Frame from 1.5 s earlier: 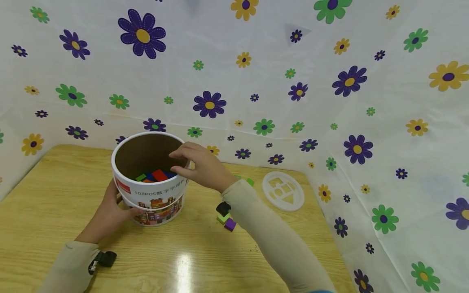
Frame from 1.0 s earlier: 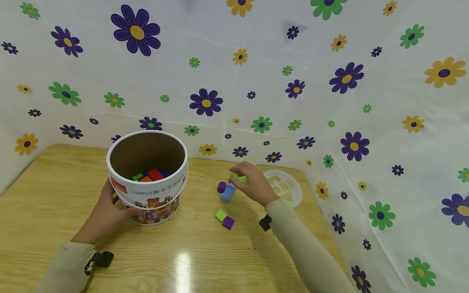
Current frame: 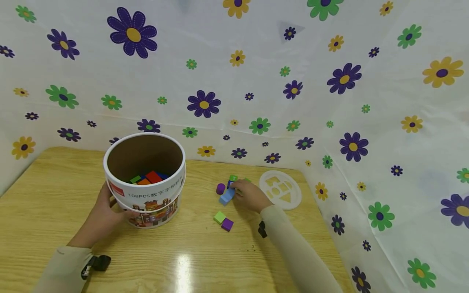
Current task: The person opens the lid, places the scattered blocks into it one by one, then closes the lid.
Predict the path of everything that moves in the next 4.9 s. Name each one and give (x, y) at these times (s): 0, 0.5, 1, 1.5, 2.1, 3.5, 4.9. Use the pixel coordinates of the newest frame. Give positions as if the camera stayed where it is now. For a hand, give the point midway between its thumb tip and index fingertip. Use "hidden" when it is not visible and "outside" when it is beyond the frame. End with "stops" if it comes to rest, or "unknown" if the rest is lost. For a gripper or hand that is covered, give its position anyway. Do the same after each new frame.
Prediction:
light blue arch block: (227, 196) (228, 201) (230, 203) (231, 203) (231, 203) (232, 175) (194, 154)
right hand: (233, 190) (235, 197) (237, 198) (237, 201) (238, 201) (240, 175) (206, 154)

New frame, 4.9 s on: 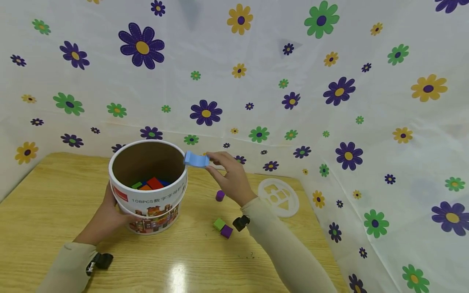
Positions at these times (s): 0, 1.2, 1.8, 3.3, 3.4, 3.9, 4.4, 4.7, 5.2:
light blue arch block: (196, 160) (157, 166) (147, 174) hidden hidden hidden hidden hidden hidden
green rectangular block: (244, 191) (244, 191) (244, 191) (243, 192) (243, 193) (243, 193) (239, 201) (238, 205) (238, 206)
right hand: (208, 161) (172, 164) (163, 168) (246, 188) (246, 188) (246, 190) (244, 201) (243, 205) (243, 206)

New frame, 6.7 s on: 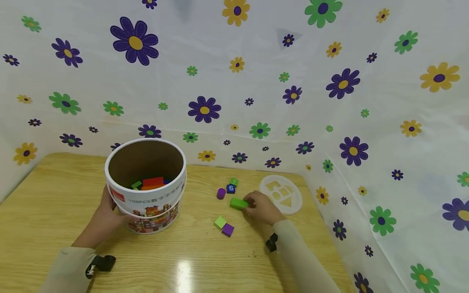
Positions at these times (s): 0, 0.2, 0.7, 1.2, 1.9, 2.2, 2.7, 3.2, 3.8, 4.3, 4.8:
green rectangular block: (239, 204) (243, 196) (236, 169) (208, 157) (164, 164) (161, 164) (152, 169) hidden hidden hidden hidden
right hand: (244, 203) (247, 196) (242, 170) (217, 157) (176, 164) (170, 163) (160, 165) (161, 165) (199, 165) (235, 194) (232, 229)

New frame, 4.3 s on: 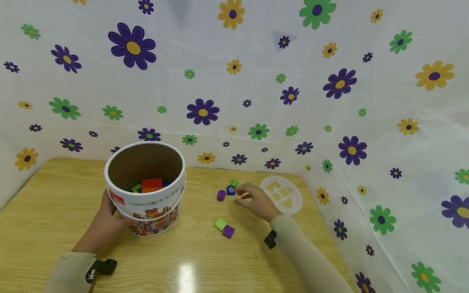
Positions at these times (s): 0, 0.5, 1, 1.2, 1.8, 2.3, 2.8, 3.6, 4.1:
purple square block: (229, 232) (229, 232) (229, 228) (230, 228) (236, 219) (239, 203) (235, 189) (187, 157) (158, 162)
right hand: (234, 195) (232, 231) (232, 229) (233, 227) (238, 216) (242, 202) (238, 187) (194, 158) (166, 162)

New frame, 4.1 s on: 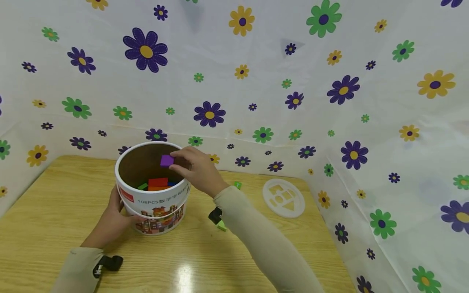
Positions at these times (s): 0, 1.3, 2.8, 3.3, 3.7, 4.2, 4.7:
lime green square block: (222, 225) hidden (223, 224) (224, 222) (224, 223) (229, 217) (234, 204)
right hand: (174, 162) (167, 166) (227, 223) (227, 222) (228, 222) (232, 216) (238, 203)

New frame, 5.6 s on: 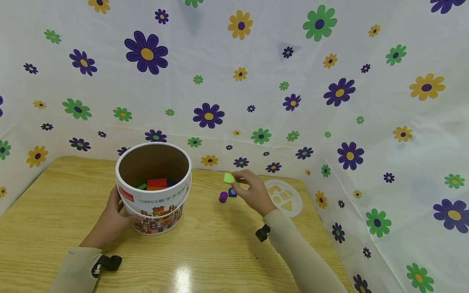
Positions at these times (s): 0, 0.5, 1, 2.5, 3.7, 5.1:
lime green square block: (229, 178) (211, 166) (181, 160) hidden hidden hidden
right hand: (233, 179) (215, 167) (187, 161) (165, 165) (225, 179) (231, 196)

